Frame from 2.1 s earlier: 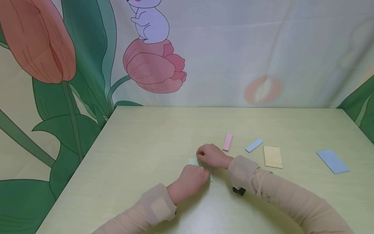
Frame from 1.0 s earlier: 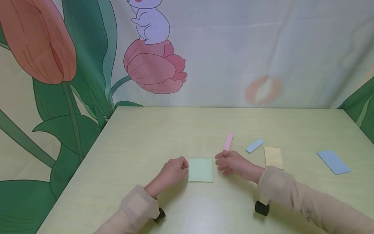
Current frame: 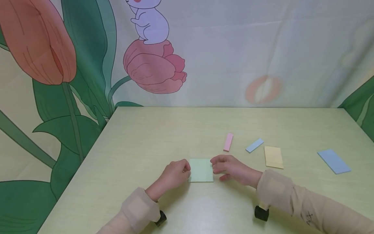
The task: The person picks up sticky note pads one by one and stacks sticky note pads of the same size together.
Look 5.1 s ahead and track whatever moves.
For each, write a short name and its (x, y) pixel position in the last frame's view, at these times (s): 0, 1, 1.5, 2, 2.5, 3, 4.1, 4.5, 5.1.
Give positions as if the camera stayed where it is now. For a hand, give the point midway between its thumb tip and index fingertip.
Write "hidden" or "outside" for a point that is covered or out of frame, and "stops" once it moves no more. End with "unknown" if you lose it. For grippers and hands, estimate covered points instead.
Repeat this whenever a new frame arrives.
left hand: (185, 165) (185, 165) (185, 166) (186, 166) (186, 166) (186, 167) (197, 163) (206, 164) (215, 169)
right hand: (205, 160) (206, 160) (207, 161) (208, 162) (208, 163) (208, 163) (233, 160) (240, 157) (247, 153)

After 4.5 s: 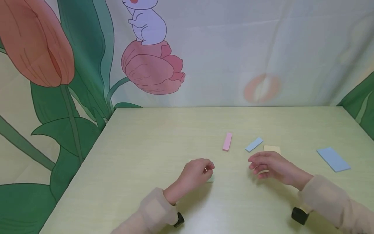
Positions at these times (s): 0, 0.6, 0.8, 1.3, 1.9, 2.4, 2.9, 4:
left hand: (205, 164) (215, 169) (217, 168) (226, 160) (232, 155) (240, 155) (247, 156) (255, 155)
right hand: (239, 157) (246, 153) (248, 151) (255, 146) (263, 142) (266, 145) stops

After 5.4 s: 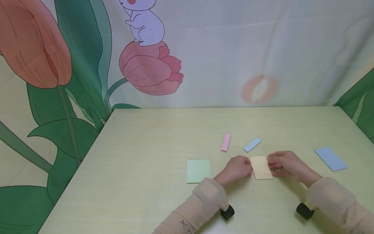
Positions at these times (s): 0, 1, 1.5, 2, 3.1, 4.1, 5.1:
yellow sticky note pad: (261, 168) (256, 171) (251, 173) (243, 173) (236, 173) stops
left hand: (238, 165) (235, 169) (231, 170) (224, 169) (219, 169) (217, 164) (220, 158)
right hand: (254, 155) (251, 163) (245, 165) (239, 165) (233, 164) (245, 159) (282, 144)

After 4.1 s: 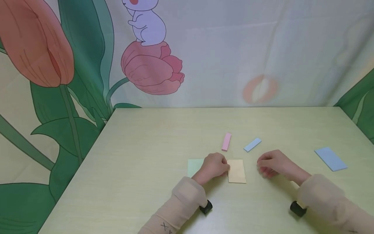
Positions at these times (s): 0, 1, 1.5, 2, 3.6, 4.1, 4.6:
large blue sticky note pad: (331, 159) (331, 159) (331, 159) (330, 159) hidden (320, 160) (318, 161)
left hand: (217, 163) (220, 157) (221, 160) (221, 160) (248, 160) stops
right hand: (245, 158) (282, 143) (293, 143) (303, 143) unknown

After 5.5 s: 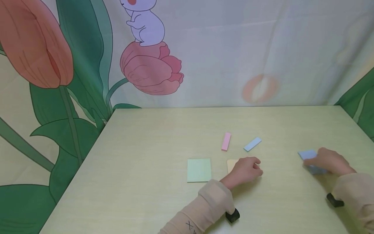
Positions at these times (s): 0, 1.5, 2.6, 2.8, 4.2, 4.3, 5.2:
large blue sticky note pad: (314, 162) (286, 170) (283, 172) (281, 172) (268, 172) stops
left hand: (249, 162) (251, 164) (261, 168) (260, 168) (246, 165) (245, 162) (249, 161)
right hand: (293, 157) (268, 160) (273, 163) (272, 163) (260, 163) (261, 160) (260, 154)

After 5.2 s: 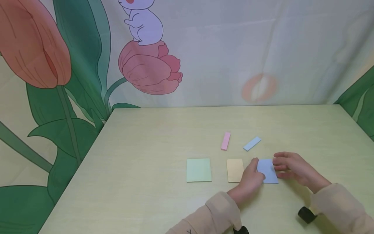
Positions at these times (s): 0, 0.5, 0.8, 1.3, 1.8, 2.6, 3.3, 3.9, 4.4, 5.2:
large blue sticky note pad: (267, 171) (265, 170) (264, 170) (263, 169) (262, 169) (263, 169) (263, 169) (262, 168) (261, 168) (259, 164)
left hand: (248, 161) (247, 161) (246, 160) (246, 160) (246, 162) (245, 161) (233, 158) (220, 162) (219, 166) (219, 166)
right hand: (259, 154) (257, 153) (256, 153) (255, 154) (255, 160) (255, 163) (250, 168) (248, 170) (248, 169) (248, 165)

